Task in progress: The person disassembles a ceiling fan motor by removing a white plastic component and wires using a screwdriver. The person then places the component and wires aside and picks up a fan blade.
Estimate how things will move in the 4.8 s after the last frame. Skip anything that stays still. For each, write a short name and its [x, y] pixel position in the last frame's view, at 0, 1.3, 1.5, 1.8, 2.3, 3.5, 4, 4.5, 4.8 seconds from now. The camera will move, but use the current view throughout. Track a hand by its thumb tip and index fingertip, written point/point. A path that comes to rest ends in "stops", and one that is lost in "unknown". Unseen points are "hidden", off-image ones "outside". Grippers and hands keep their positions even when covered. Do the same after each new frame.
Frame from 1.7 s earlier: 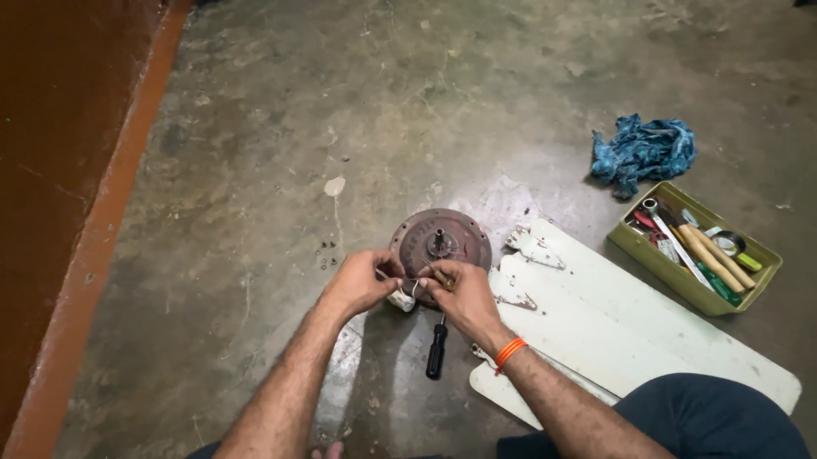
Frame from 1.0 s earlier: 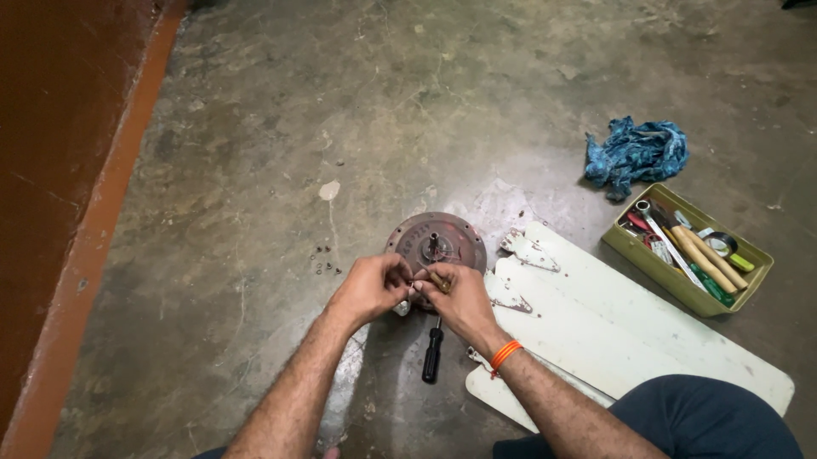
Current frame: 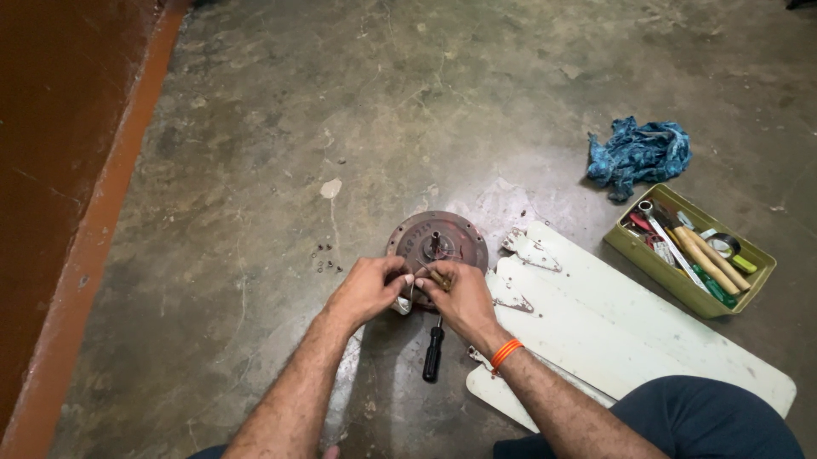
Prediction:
white cylindrical capacitor with wires: [401, 305] [404, 307] [403, 307] [405, 308] [395, 306] [397, 304] [397, 306] [397, 321] [397, 320]
left hand: [408, 278]/[406, 272] [415, 290]/[408, 282] [418, 286]/[414, 280] [409, 285]/[406, 280] [398, 288]/[403, 280] [406, 291]/[404, 288] [408, 292]/[406, 291] [410, 315]/[396, 309] [406, 306]/[403, 302]
right hand: [421, 282]/[420, 276] [425, 283]/[422, 276] [425, 283]/[422, 276] [424, 283]/[426, 277] [427, 275]/[426, 266] [425, 286]/[432, 295] [422, 281]/[420, 278] stops

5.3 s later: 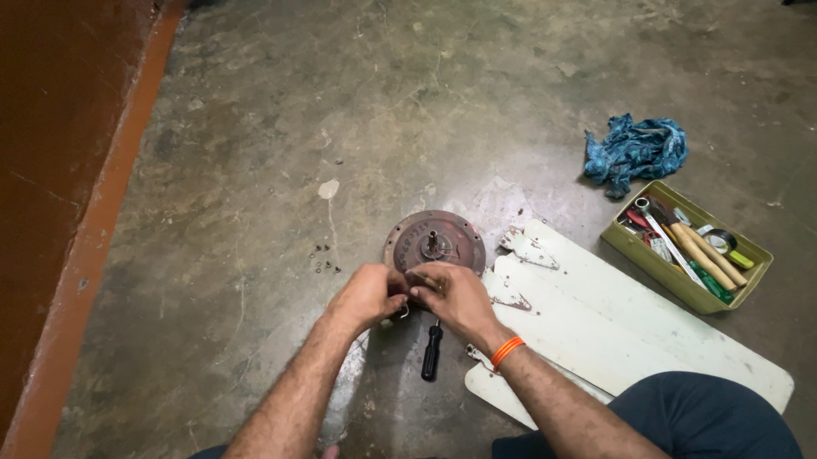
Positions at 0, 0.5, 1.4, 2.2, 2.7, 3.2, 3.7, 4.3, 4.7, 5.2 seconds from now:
white cylindrical capacitor with wires: [397, 312] [390, 304] [392, 304] [391, 304] [391, 305] [391, 305] [378, 297] [362, 284] [341, 279] hidden
white plastic capacitor holder: hidden [384, 318] [385, 318] [386, 319] [386, 318] [387, 319] [370, 307] [360, 299] [333, 292] hidden
left hand: [401, 301]/[405, 293] [399, 290]/[400, 283] [403, 292]/[409, 281] [405, 282]/[402, 283] [405, 291]/[403, 286] [400, 292]/[403, 284] [385, 278]/[379, 274] [361, 251]/[357, 255] [343, 240]/[334, 250] [372, 264]/[361, 276]
right hand: [415, 291]/[413, 272] [415, 290]/[415, 285] [417, 289]/[421, 286] [416, 292]/[420, 291] [417, 288]/[420, 283] [415, 291]/[416, 288] [418, 286]/[422, 283] [417, 285]/[423, 290] [417, 285]/[421, 287] [414, 286]/[416, 283]

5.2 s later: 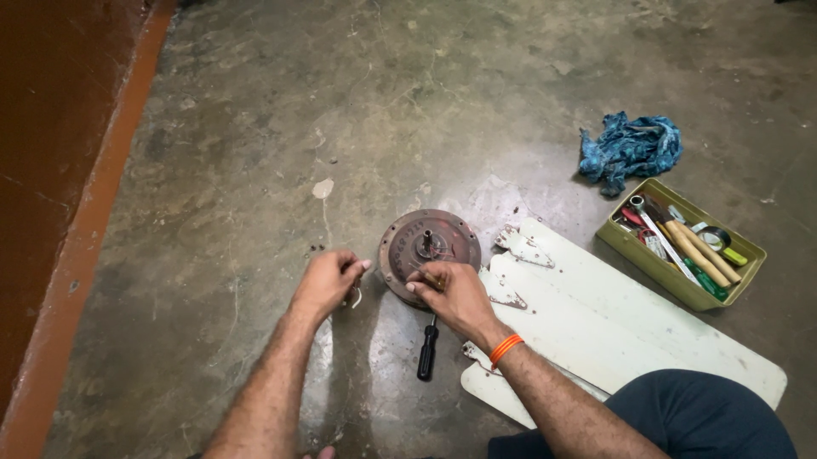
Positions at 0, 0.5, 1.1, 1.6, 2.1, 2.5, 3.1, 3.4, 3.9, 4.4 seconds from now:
yellow tester screwdriver: [430, 278] [427, 275] [427, 277] [420, 289] [416, 300] [416, 301] [414, 304] [414, 298] [487, 248] [493, 249]
left hand: [368, 265]/[358, 277] [406, 301]/[401, 268] [399, 275]/[392, 275] [372, 264]/[370, 264] [361, 251]/[357, 263] [363, 248]/[361, 261] [367, 259]/[361, 262] [367, 250]/[364, 260] [348, 241]/[354, 257] [342, 305]/[353, 279]
right hand: [410, 286]/[412, 284] [415, 287]/[414, 273] [428, 286]/[420, 274] [431, 296]/[426, 286] [427, 301]/[430, 299] [423, 299]/[428, 299] [421, 301]/[410, 296] [404, 299]/[417, 287] [467, 232]/[469, 227] [482, 239]/[482, 232]

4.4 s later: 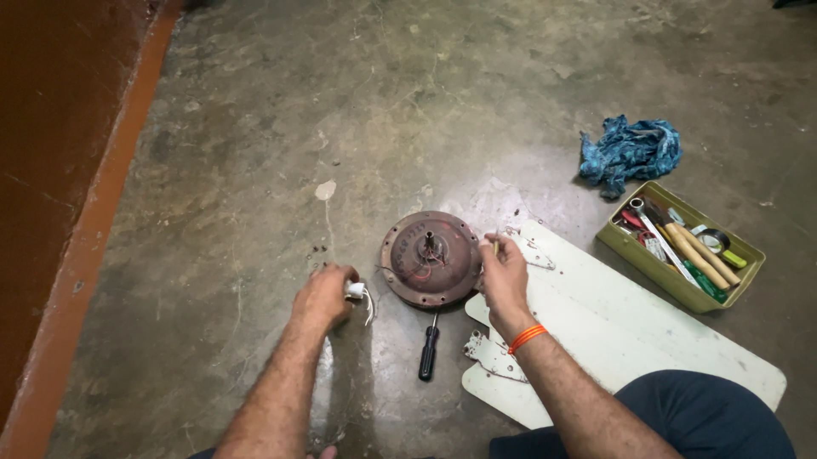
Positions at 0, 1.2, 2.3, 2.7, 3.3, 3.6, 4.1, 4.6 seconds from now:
white cylindrical capacitor with wires: [355, 291] [350, 272] [402, 262] [402, 260] [403, 257] [404, 263] stops
white plastic capacitor holder: hidden [365, 271] [420, 261] [422, 260] [424, 258] [426, 265] stops
yellow tester screwdriver: [495, 249] [450, 371] [467, 418] stops
left hand: [344, 305]/[355, 279] [356, 264]/[355, 262] [405, 270]/[401, 250] [402, 264]/[407, 245] [400, 260]/[411, 238] [403, 262]/[414, 241] [404, 258]/[416, 246] [403, 255]/[411, 246]
right hand: [483, 239]/[483, 233] [457, 383]/[446, 373] [425, 269]/[421, 249] [428, 265]/[421, 252] [426, 263]/[423, 243] [419, 275]/[409, 245] stops

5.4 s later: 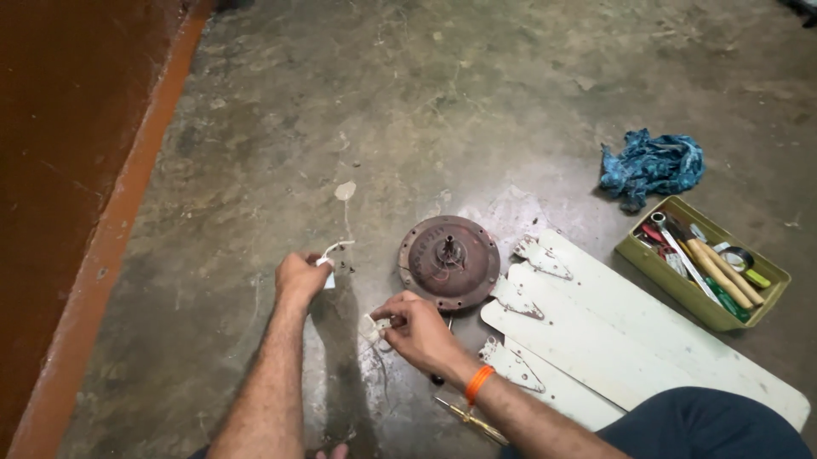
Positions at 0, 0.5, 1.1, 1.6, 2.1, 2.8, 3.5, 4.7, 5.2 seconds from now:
white cylindrical capacitor with wires: [325, 273] [321, 312] stops
white plastic capacitor holder: [371, 328] [352, 296] stops
round brown fan motor: [449, 263] [449, 263] [449, 263] [449, 263] [453, 267] [429, 249] stops
olive green toolbox with tools: [703, 263] [703, 263] [703, 263] [703, 263] [703, 263] [703, 263] [703, 263] [633, 224] [626, 225]
white fan blade: [600, 357] [600, 357] [600, 357] [600, 357] [600, 357] [600, 357] [600, 357] [600, 357] [601, 381]
left hand: [331, 263]/[319, 258] [312, 305]/[313, 310] [312, 294]/[296, 295] [371, 273]/[364, 276] [421, 287]/[416, 284] [404, 277]/[399, 265] [396, 278]/[380, 263] [442, 305]/[431, 305] [467, 318]/[457, 308]
right hand: [383, 331]/[372, 318] [354, 300]/[363, 295] [354, 311]/[362, 286] [466, 265]/[463, 258] [494, 276]/[505, 255] [468, 263]/[472, 235] [525, 250]/[519, 222] [582, 234]/[568, 226] [488, 315]/[471, 284]

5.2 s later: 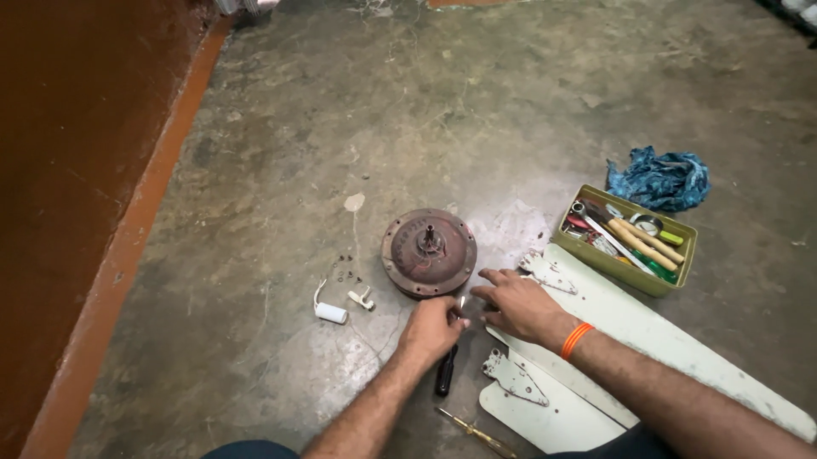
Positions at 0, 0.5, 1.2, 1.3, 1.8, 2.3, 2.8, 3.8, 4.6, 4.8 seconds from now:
white fan blade: [664, 347] [672, 353] [636, 325] [635, 324] [630, 318] [624, 317] stops
white fan blade: [594, 381] [596, 372] [586, 364] [585, 362] [581, 358] [577, 359] [576, 357] [537, 344] [494, 353] [494, 353]
left hand: [468, 323]/[458, 314] [505, 348]/[491, 318] [498, 342]/[484, 338] [490, 340]/[483, 336] [485, 341]/[476, 337] [499, 374]/[489, 355] [499, 366]/[493, 363] [481, 339]/[467, 348] [336, 284]/[331, 276] [335, 283]/[331, 273]
right hand: [487, 320]/[472, 291] [513, 316]/[513, 253] [538, 303]/[535, 250] [533, 293]/[534, 243] [547, 299]/[552, 262] [549, 300]/[546, 260] [552, 255]/[540, 241] [547, 245]/[538, 242] [370, 245]/[360, 239] [372, 258]/[364, 262]

